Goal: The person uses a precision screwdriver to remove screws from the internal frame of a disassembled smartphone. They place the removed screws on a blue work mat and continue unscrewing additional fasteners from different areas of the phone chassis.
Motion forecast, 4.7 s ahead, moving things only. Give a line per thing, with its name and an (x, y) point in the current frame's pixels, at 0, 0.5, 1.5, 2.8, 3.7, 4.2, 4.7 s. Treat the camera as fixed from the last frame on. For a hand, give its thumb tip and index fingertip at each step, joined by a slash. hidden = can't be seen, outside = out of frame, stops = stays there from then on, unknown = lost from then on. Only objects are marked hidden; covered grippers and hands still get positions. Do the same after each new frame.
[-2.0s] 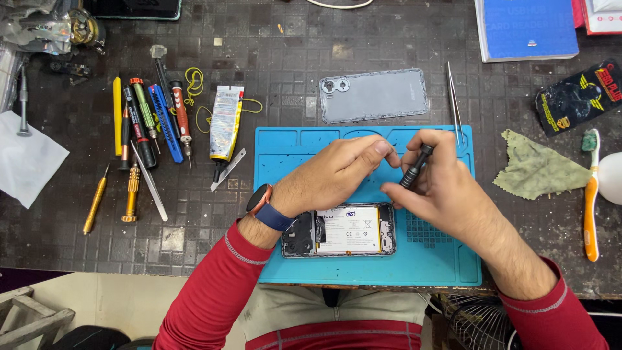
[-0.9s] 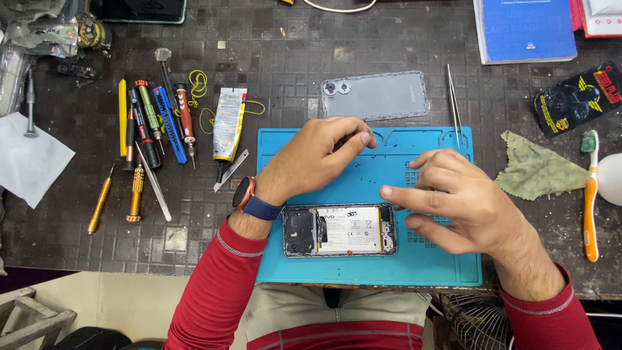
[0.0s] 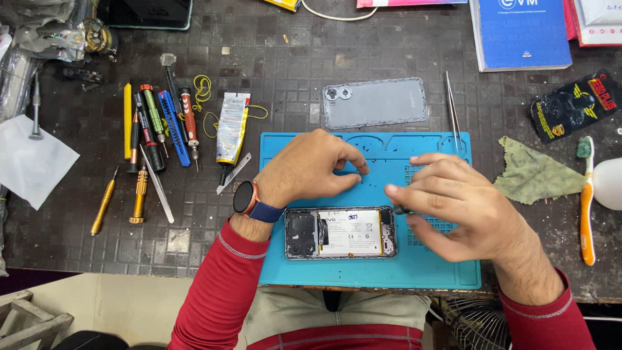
dark grey precision screwdriver: (401, 209) (402, 206) (401, 211) (407, 200) (444, 169) (443, 169) (437, 175)
left hand: (352, 179)/(364, 172) (351, 180)/(364, 172) (355, 186)/(363, 176) (367, 156)/(359, 155) (381, 160)/(382, 181) stops
right hand: (412, 217)/(389, 190) (401, 224)/(389, 184) (402, 226)/(387, 192) (406, 218)/(391, 175) (427, 179)/(469, 150) (427, 180)/(464, 148) (423, 187)/(451, 157)

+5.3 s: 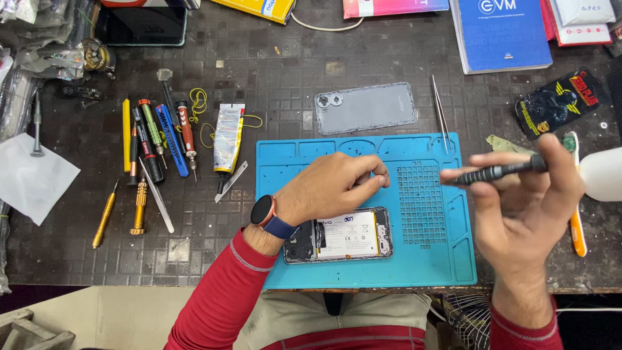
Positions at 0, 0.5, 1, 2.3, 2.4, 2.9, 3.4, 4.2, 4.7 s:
dark grey precision screwdriver: (496, 172) (436, 240) (425, 243) (440, 221) (437, 220) (442, 220) (441, 220) (442, 221) (444, 229)
right hand: (469, 184)/(538, 153) (423, 246)/(477, 222) (411, 245)/(453, 225) (419, 226)/(452, 194) (414, 226)/(449, 194) (418, 224)/(454, 199) (418, 224)/(453, 200) (418, 224)/(454, 200) (417, 231)/(461, 210)

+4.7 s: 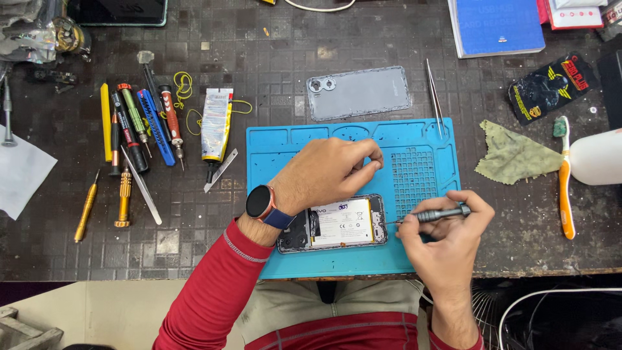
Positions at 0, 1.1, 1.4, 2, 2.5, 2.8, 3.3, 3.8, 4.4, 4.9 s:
dark grey precision screwdriver: (436, 214) (406, 230) (414, 225) (405, 222) (404, 228) (408, 225) (404, 222) (403, 224) (405, 226) (400, 226)
left hand: (374, 166)/(375, 162) (358, 139)/(356, 135) (351, 150)/(348, 145) (347, 160)/(342, 154) (346, 159)/(341, 156) (350, 147)/(343, 145) (360, 158)/(348, 146) (357, 164)/(361, 157) (360, 150)/(346, 164) (363, 175)/(371, 175)
right hand: (410, 217)/(453, 194) (423, 259)/(419, 221) (412, 226)/(436, 206) (404, 223)/(421, 219) (400, 231)/(416, 226) (403, 231)/(420, 224) (398, 232)/(418, 222) (388, 231)/(413, 224) (394, 229)/(423, 226) (386, 228)/(418, 220)

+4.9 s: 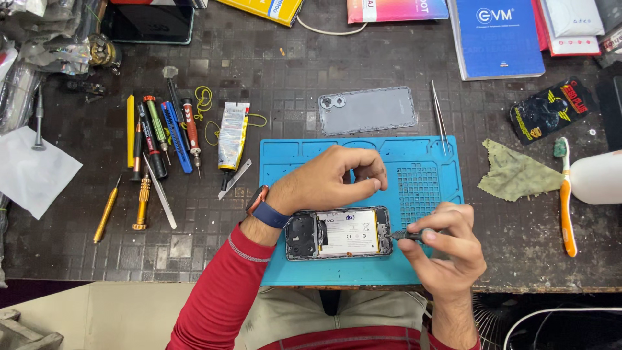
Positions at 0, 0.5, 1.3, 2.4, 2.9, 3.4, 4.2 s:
dark grey precision screwdriver: (409, 235) (420, 225) (491, 236) (412, 234) (417, 234) (421, 234) (423, 235)
left hand: (374, 185)/(381, 185) (381, 213)/(386, 204) (387, 209)/(390, 199) (388, 216)/(385, 208) (389, 213)/(393, 208) stops
right hand: (395, 237)/(427, 230) (409, 229)/(443, 210) (460, 223)/(506, 218) (394, 214)/(400, 207) (397, 215)/(406, 211) (401, 213)/(411, 209) (402, 211)/(410, 207)

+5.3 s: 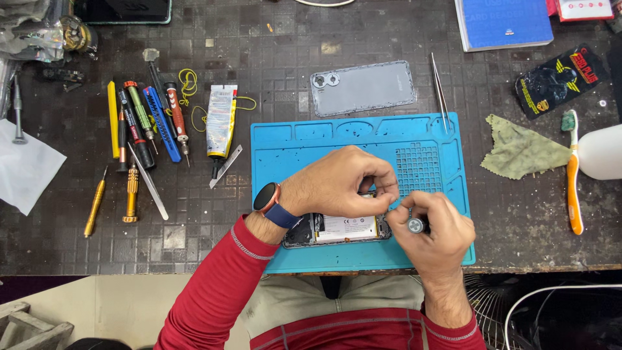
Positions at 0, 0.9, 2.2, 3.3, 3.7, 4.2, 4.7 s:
dark grey precision screwdriver: (416, 225) (456, 219) (440, 212) (459, 219) (424, 229) (414, 231) (402, 232)
left hand: (387, 203)/(386, 199) (377, 162)/(368, 178) (391, 172)/(381, 186) (388, 168)/(399, 176) stops
right hand: (400, 201)/(411, 201) (443, 199)/(435, 208) (424, 210)/(466, 222) (433, 221)/(489, 212) (399, 237)/(434, 206) (390, 228)/(423, 213) (416, 246)/(410, 217)

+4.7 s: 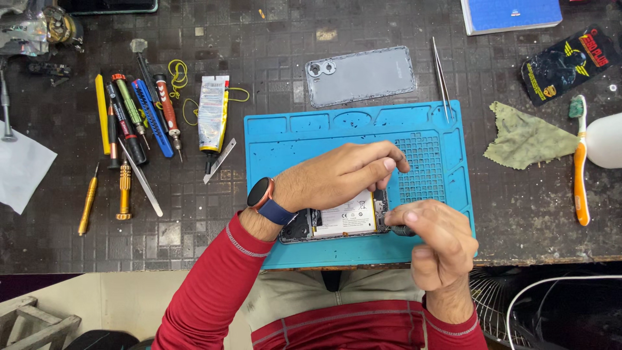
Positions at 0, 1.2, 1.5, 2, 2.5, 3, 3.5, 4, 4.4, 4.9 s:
left hand: (391, 162)/(402, 170) (388, 161)/(402, 169) (388, 160)/(401, 168) (387, 160)/(405, 162) (390, 156)/(409, 155) (357, 128)/(354, 120) (347, 129)/(351, 122) (354, 130)/(346, 125) (358, 121)/(346, 118) (364, 139)/(350, 134)
right hand: (416, 245)/(410, 214) (455, 278)/(411, 218) (456, 280)/(412, 212) (429, 260)/(411, 220) (399, 221)/(409, 207) (410, 231)/(414, 210) (402, 220)/(408, 206) (401, 215)/(412, 197) (411, 210)/(420, 190) (414, 208)/(422, 191)

